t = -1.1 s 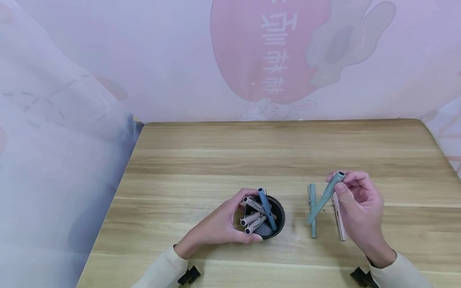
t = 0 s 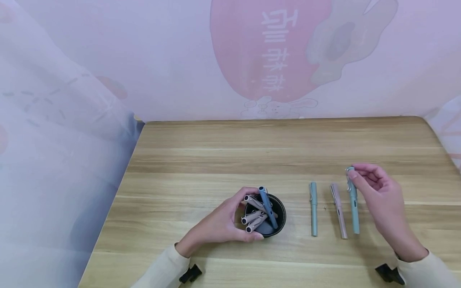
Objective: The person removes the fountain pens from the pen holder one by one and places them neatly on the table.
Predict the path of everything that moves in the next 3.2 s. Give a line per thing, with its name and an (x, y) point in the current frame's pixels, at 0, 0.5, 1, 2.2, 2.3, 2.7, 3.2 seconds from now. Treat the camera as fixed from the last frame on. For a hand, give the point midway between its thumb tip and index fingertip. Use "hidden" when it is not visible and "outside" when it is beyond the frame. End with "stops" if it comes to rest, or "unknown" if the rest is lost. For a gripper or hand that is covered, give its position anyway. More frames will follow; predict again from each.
mint green fountain pen: (354, 201) (359, 206) (357, 208) (357, 209) stops
right hand: (340, 170) (343, 176) (340, 179) (340, 180) (340, 179) (342, 175) (327, 176)

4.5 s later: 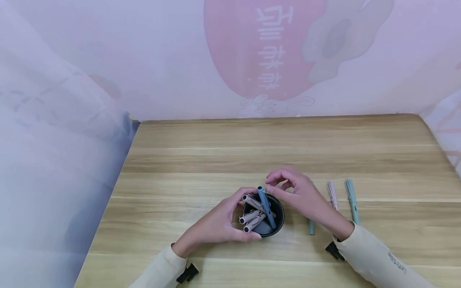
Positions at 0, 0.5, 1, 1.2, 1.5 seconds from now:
right hand: (258, 186) (255, 193) (254, 194) (257, 192) (262, 189)

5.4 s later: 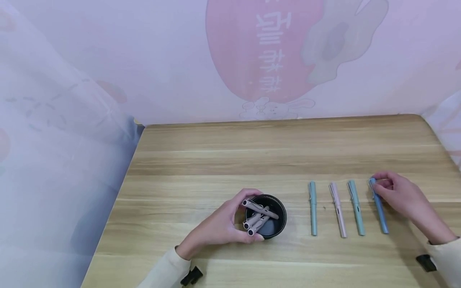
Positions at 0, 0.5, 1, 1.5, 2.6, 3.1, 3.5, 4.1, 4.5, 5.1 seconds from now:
right hand: (363, 180) (369, 176) (348, 176) (317, 182) (272, 199) (259, 208) (250, 212) (248, 207) (245, 202) (255, 198)

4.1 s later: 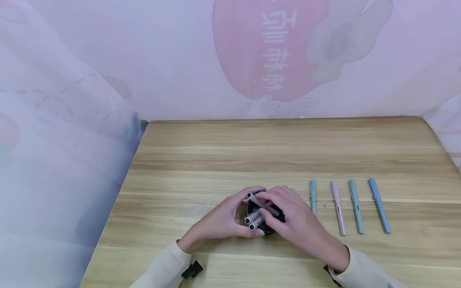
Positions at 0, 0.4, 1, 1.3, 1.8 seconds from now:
pale pink fountain pen: (263, 205) (263, 203) (268, 201) (273, 198) (293, 192)
right hand: (250, 202) (247, 197) (257, 194) (266, 189) (292, 183)

